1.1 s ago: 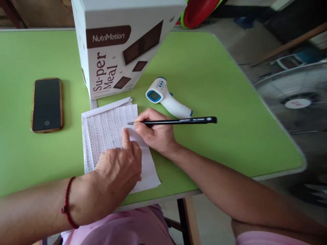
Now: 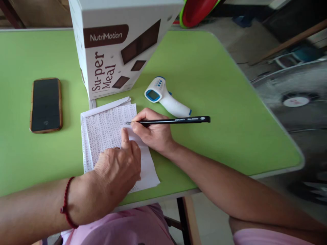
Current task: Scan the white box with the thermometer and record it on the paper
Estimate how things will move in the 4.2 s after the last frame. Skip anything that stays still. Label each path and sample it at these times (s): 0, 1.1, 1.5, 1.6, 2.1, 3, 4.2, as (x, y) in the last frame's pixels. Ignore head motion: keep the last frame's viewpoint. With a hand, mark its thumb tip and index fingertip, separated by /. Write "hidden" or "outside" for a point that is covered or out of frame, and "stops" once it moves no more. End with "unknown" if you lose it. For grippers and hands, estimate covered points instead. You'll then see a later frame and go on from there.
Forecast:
white Su-per Meal box: (119, 45) (119, 45) (116, 41) (115, 40) (129, 44) (128, 46) (96, 43)
white and blue infrared thermometer: (167, 99) (167, 99) (167, 99) (165, 94) (197, 97) (150, 108) (192, 95)
black pen: (168, 121) (139, 136) (133, 138) stops
left hand: (135, 171)/(126, 150) (108, 111)/(89, 109) (101, 89)/(83, 58) (101, 89)/(84, 61) (108, 84)/(100, 84) (108, 86)/(102, 87) (86, 87)/(71, 66)
right hand: (133, 123)/(136, 127) (144, 118)/(133, 117) (152, 107)/(154, 92) (151, 106)/(162, 90) (160, 117)/(147, 105) (139, 116)/(126, 115) (167, 102)/(165, 102)

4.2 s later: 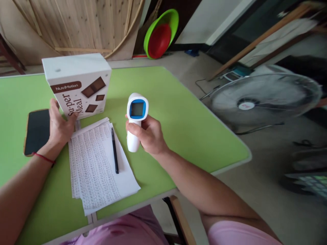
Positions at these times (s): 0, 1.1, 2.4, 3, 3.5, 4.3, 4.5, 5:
black pen: (114, 150) (114, 150) (136, 133) (136, 138) stops
left hand: (75, 115)/(63, 102) (123, 195)/(114, 165) (128, 184)/(115, 152) (126, 185)/(114, 153) stops
right hand: (126, 125)/(129, 124) (129, 128)/(138, 127) (117, 139)/(118, 137) (115, 139)/(119, 142) (114, 139)/(119, 142) (115, 139)/(120, 142) (115, 139)/(120, 143) (117, 137)/(122, 141)

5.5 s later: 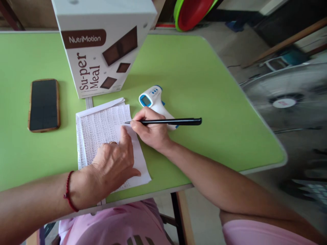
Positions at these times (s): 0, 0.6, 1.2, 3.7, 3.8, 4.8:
white Su-per Meal box: (102, 47) (102, 47) (102, 47) (101, 33) (102, 34) (123, 60)
white and blue infrared thermometer: (157, 105) (157, 105) (157, 105) (165, 85) (171, 83) (141, 115)
black pen: (163, 122) (164, 120) (164, 121) (136, 129) stops
left hand: (137, 171)/(127, 137) (135, 171)/(127, 135) (134, 171)/(128, 134) (94, 80)/(88, 74) (95, 81)/(90, 75) (108, 92)/(102, 89)
right hand: (132, 120)/(138, 126) (134, 119)/(139, 124) (134, 119)/(139, 124) (152, 101)/(160, 94) (156, 101)/(162, 94) (131, 121)/(125, 115)

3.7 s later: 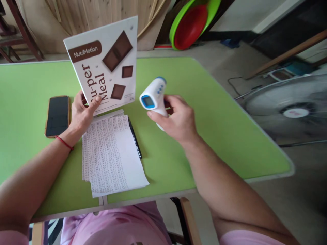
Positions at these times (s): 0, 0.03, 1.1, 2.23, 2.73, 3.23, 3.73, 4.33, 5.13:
white Su-per Meal box: (106, 67) (107, 67) (122, 83) (119, 78) (106, 76) stops
white and blue infrared thermometer: (157, 101) (161, 100) (137, 124) (159, 119) (167, 115) (160, 115) (149, 113) stops
black pen: (135, 139) (135, 139) (135, 139) (135, 139) (135, 139) (135, 139) (135, 139) (133, 138) (165, 121)
left hand: (100, 97)/(96, 92) (101, 98)/(97, 93) (111, 106)/(106, 103) (106, 103)/(101, 95) unknown
right hand: (148, 113)/(156, 107) (151, 113)/(156, 107) (129, 129)/(126, 124) (139, 128)/(147, 122) (145, 128)/(156, 125) (143, 123)/(151, 120) (143, 120)/(151, 120) (129, 129)/(133, 127) (142, 121)/(136, 121)

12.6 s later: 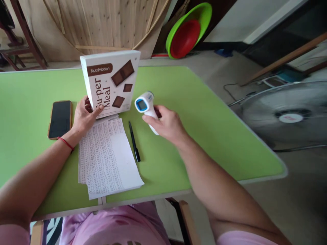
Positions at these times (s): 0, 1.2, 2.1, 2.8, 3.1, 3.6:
white Su-per Meal box: (110, 83) (118, 84) (118, 84) (108, 81) (107, 83) (110, 85)
white and blue infrared thermometer: (148, 111) (132, 123) (131, 126) (143, 122) (143, 121) (147, 118)
left hand: (106, 107)/(99, 100) (107, 107)/(104, 106) (108, 108)/(104, 105) (100, 105)/(89, 91) (98, 107)/(93, 95) (130, 147)/(126, 146)
right hand: (144, 117)/(147, 116) (128, 126)/(128, 130) (124, 131)/(126, 131) (134, 128)/(138, 126) (135, 126)/(140, 125) (142, 123)/(149, 124)

